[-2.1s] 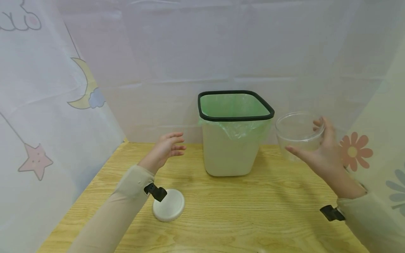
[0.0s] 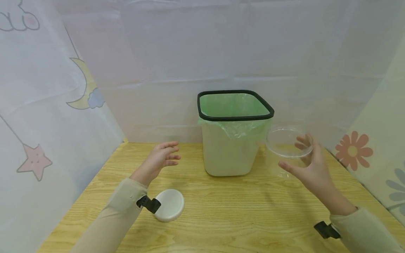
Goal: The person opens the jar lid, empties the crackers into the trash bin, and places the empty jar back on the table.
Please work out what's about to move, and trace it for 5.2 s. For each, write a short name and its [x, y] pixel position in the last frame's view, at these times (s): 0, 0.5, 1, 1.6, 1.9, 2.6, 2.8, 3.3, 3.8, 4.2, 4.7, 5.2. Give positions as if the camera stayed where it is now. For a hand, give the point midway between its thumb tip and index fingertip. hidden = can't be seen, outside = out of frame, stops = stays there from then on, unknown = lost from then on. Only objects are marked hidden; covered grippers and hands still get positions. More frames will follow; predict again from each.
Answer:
clear plastic jar: [287, 152] [282, 158] [277, 164] [272, 170] [270, 174] [265, 180] [262, 182] [259, 188] [255, 192] [253, 195] [250, 197] [248, 198]
left hand: [181, 146] [181, 149] [180, 151] [179, 153] [179, 155] unknown
right hand: [298, 147] [292, 155] [287, 162] [281, 168] [280, 172] [273, 178] [272, 181] [268, 185] [265, 191] [263, 194] [261, 196] [258, 198]

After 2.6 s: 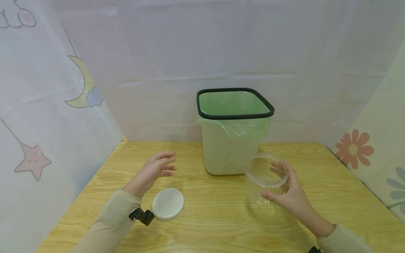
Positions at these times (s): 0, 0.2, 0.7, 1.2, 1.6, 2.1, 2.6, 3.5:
clear plastic jar: [265, 179] [262, 181] [259, 187] [255, 191] [253, 194] [250, 196] [248, 197] [251, 199]
right hand: [274, 177] [272, 180] [268, 184] [265, 190] [263, 193] [261, 195] [258, 197] [261, 199]

